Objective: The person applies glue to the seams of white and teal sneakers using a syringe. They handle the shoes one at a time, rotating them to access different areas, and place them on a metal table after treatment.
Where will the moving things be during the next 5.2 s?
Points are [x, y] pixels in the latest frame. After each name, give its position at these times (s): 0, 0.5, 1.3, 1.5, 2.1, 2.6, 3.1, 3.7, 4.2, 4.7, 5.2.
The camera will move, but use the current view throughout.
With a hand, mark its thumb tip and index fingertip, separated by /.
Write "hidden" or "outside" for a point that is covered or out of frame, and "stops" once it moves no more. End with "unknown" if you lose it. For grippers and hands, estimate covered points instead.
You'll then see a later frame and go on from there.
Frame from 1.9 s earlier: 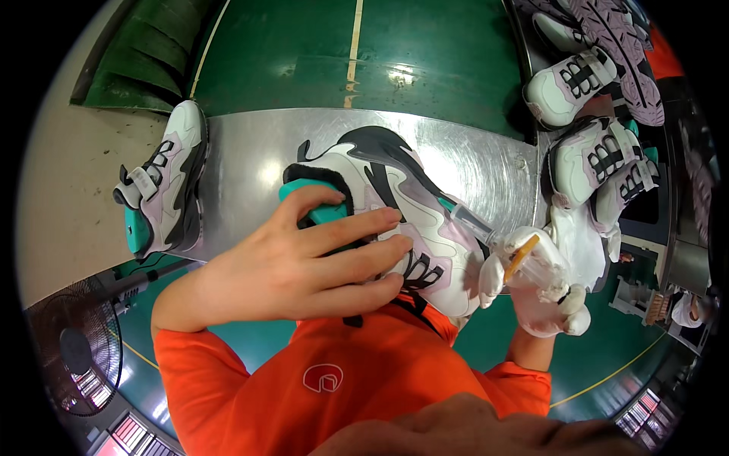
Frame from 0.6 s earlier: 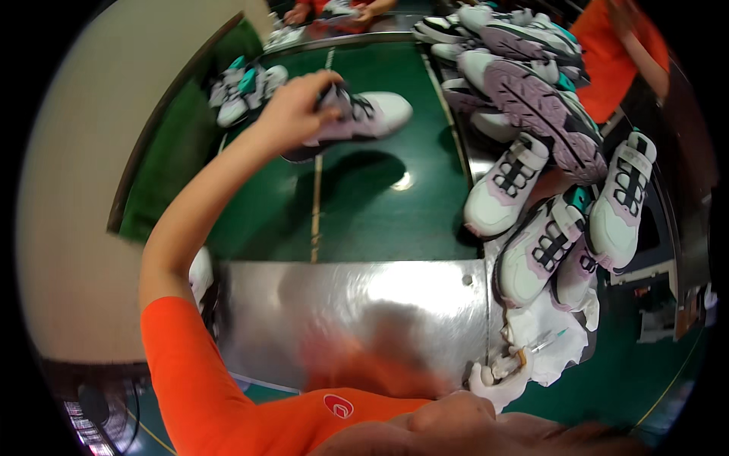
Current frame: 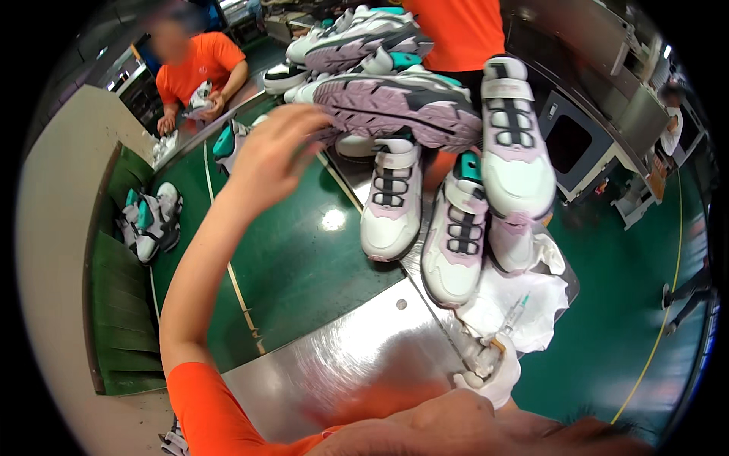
glue syringe: [503, 332] [486, 334] [505, 329] [504, 323] [425, 399] [384, 409] [381, 409] [395, 415] [444, 407] [469, 398] [481, 410]
white, lilac and teal sneaker: [514, 142] [509, 148] [333, 439] [334, 442] [327, 434] [318, 434] [318, 433] [327, 434] [336, 434] [360, 431] [365, 427]
left hand: [315, 144]/[326, 118] [484, 97]/[515, 99] outside outside outside outside outside outside outside outside outside
right hand: [457, 373]/[491, 339] [453, 377]/[483, 333] [495, 376]/[501, 328] [503, 366]/[504, 317] [529, 435]/[446, 402] [463, 445]/[401, 390] [458, 444]/[398, 390] [476, 452]/[414, 390] [519, 436]/[457, 384] [550, 412]/[480, 385] [550, 434]/[476, 403]

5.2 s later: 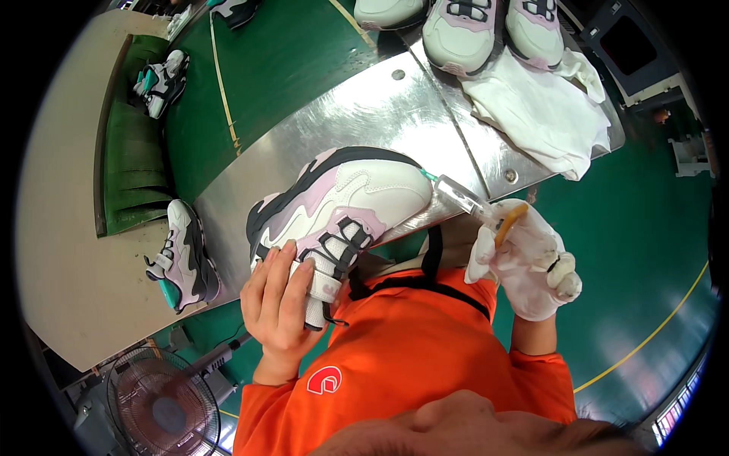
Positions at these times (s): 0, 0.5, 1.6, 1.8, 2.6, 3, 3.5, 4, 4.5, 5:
glue syringe: [483, 210] [474, 222] [432, 224] [435, 218] [177, 191] [230, 153] [467, 124] [519, 142] [520, 141] [536, 125]
white, lilac and teal sneaker: [336, 217] [332, 215] [319, 175] [318, 181] [233, 221] [261, 201] [253, 194] outside outside outside
left hand: [330, 282]/[303, 263] [334, 279]/[305, 256] [369, 139]/[375, 106] [408, 163]/[412, 146] [163, 190]/[190, 129] [183, 169]/[199, 141] [192, 160]/[202, 138] [229, 12]/[241, 18] outside unknown
right hand: [577, 291]/[481, 208] [525, 308]/[476, 219] [420, 316]/[424, 242] [427, 315]/[429, 236] [241, 383]/[225, 143] [282, 191]/[254, 144] [433, 192]/[465, 115] [457, 191]/[508, 146] [463, 195]/[511, 143] [513, 176]/[528, 125]

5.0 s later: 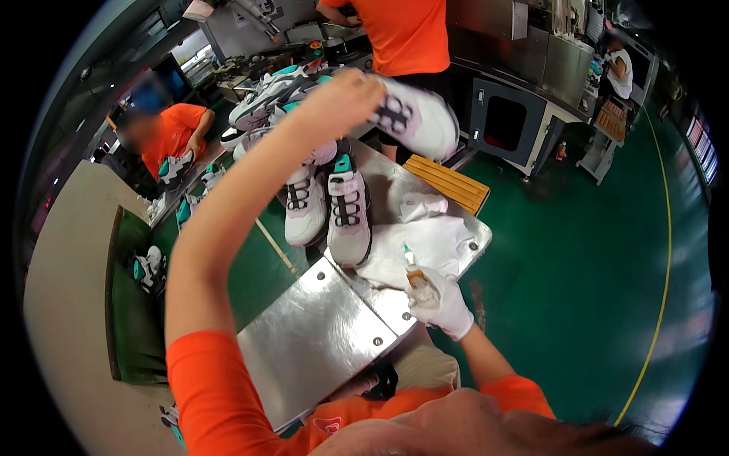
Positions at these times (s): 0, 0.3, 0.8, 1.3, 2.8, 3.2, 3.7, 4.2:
glue syringe: [413, 271] [399, 279] [390, 288] [289, 351] [297, 350] [331, 347] [345, 356] [345, 368]
white, lilac and teal sneaker: [401, 114] [264, 208] [279, 381] [273, 389] [278, 386] [285, 386] [292, 398] [292, 398]
left hand: [352, 107]/[373, 92] [218, 259]/[216, 212] [269, 418]/[265, 403] [271, 418]/[263, 407] [263, 418]/[262, 405] [261, 423]/[260, 406] [282, 440]/[276, 420] [287, 442]/[280, 422]
right hand: [409, 313]/[410, 274] [393, 322]/[398, 273] [398, 326]/[392, 282] [328, 339]/[304, 352] [314, 344]/[311, 337] [370, 339]/[349, 336] [393, 356]/[359, 354] [398, 377]/[363, 365]

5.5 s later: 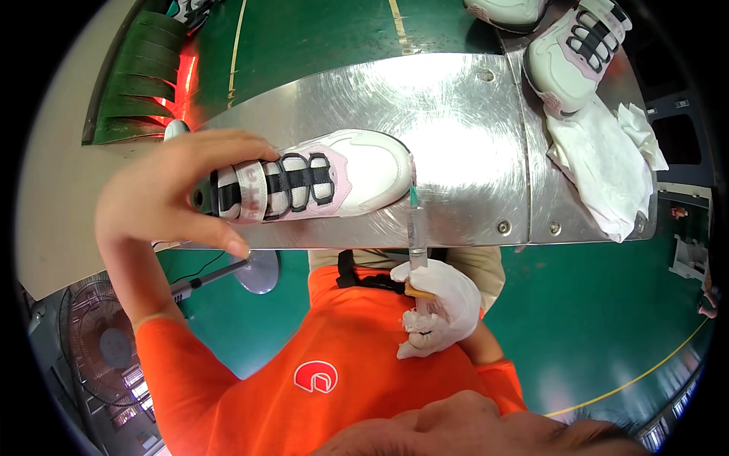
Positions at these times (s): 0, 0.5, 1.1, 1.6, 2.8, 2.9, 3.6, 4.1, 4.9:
glue syringe: [418, 249] [421, 250] [267, 164] [326, 85] [410, 152] [410, 151] [471, 117] [477, 91] [486, 35]
white, lilac and teal sneaker: [310, 179] [302, 182] [265, 188] [295, 160] [309, 177] [308, 178] [312, 180] [313, 166] [321, 103]
left hand: [240, 259]/[269, 160] [389, 200]/[408, 175] [205, 128]/[232, 60] [214, 100]/[236, 80] [307, 169]/[296, 131] [308, 170]/[297, 133] [316, 168]/[296, 129] [316, 149]/[296, 110] [319, 68]/[317, 51]
right hand: [392, 336]/[408, 278] [395, 340]/[410, 272] [427, 436]/[316, 134] [491, 222]/[361, 78] [372, 221]/[360, 183] [373, 221]/[361, 183] [399, 176]/[417, 145] [410, 134]/[436, 105] [416, 89]/[430, 56]

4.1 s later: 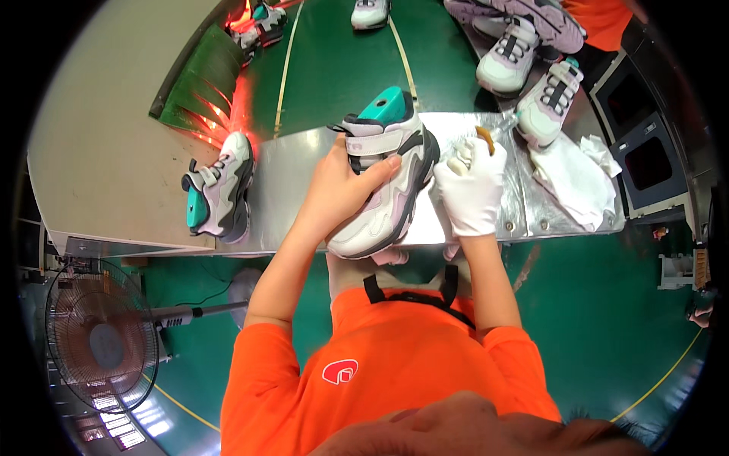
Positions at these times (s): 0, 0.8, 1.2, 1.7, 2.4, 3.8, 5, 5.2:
glue syringe: [490, 135] [495, 99] [484, 107] [488, 113] [503, 100] [556, 186] [547, 188] [554, 184]
white, lilac and teal sneaker: [383, 177] [367, 85] [359, 86] [356, 101] [370, 110] [296, 40] [257, 19] [257, 19]
left hand: [395, 161]/[371, 137] [399, 109]/[385, 100] [396, 105]/[388, 101] [407, 107]/[390, 105] [419, 125]/[388, 105] [306, 47]/[280, 48] outside unknown
right hand: [447, 163]/[464, 144] [452, 133]/[462, 112] [443, 157]/[440, 129] [450, 161]/[448, 138] [460, 134]/[467, 119] [513, 208]/[535, 181] [503, 204]/[550, 188] [509, 202]/[561, 182]

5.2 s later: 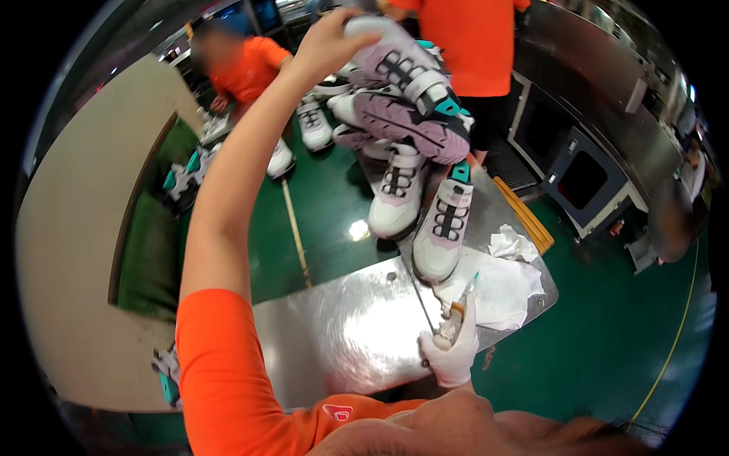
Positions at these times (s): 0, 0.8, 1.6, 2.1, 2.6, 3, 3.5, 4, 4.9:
glue syringe: [461, 302] [453, 288] [480, 298] [471, 303] [415, 377] [388, 392] [421, 386] [419, 389] [406, 408]
white, black and teal sneaker: [404, 71] [313, 312] [298, 351] [303, 366] [309, 386] stops
left hand: [375, 37]/[361, 16] [283, 249]/[274, 253] [294, 380]/[309, 356] [292, 405]/[276, 388] [284, 416]/[283, 411] [285, 414]/[284, 413] [290, 422]/[284, 416] [312, 433]/[287, 422] [311, 425]/[286, 414]
right hand: [421, 336]/[468, 297] [428, 311]/[459, 277] [455, 332]/[475, 289] [459, 340]/[471, 296] [473, 417]/[427, 369] [471, 435]/[402, 389] [496, 422]/[444, 384] [476, 421]/[434, 390] outside/[412, 414]

